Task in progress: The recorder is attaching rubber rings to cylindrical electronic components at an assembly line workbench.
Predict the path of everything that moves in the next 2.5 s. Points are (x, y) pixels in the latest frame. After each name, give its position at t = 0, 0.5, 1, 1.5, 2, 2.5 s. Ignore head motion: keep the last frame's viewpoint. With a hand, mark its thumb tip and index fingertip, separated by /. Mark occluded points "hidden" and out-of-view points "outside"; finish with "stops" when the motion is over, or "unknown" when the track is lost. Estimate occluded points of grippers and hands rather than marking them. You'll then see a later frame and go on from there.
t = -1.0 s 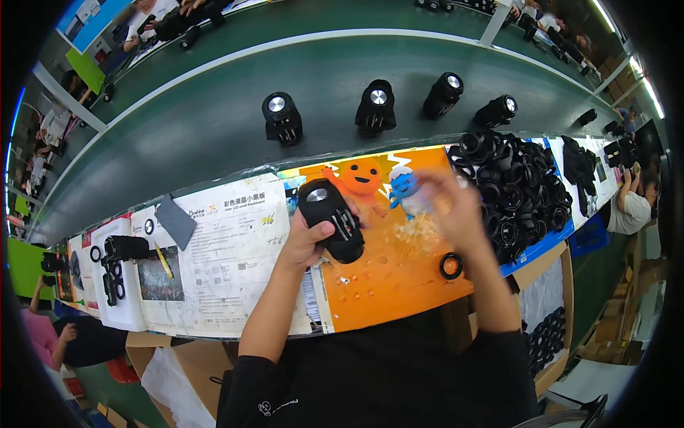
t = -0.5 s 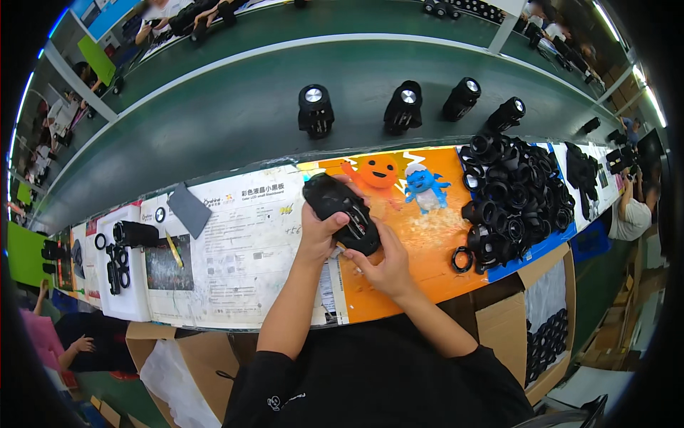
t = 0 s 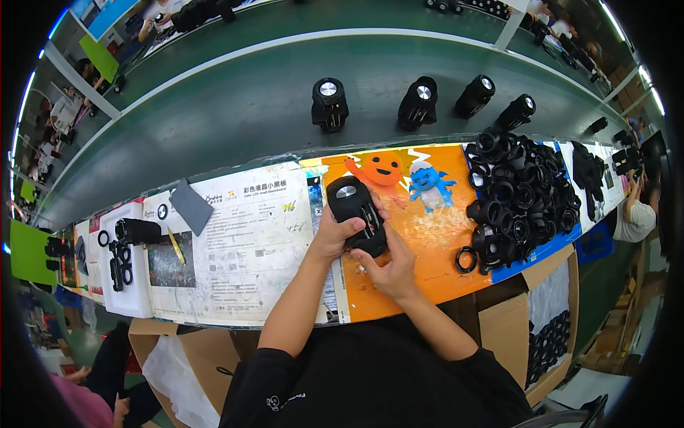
black rubber ring: hidden hidden hidden (411, 185) (394, 177) (368, 194)
left hand: (365, 222)/(369, 189) (359, 217)/(363, 190) (359, 204)/(362, 179) (343, 196)/(358, 179) (370, 213)/(369, 187) (383, 227)/(376, 187)
right hand: (354, 253)/(382, 217) (355, 250)/(374, 217) (472, 156)/(476, 145) (415, 190)/(412, 180) (405, 181)/(398, 176) (388, 207)/(381, 195)

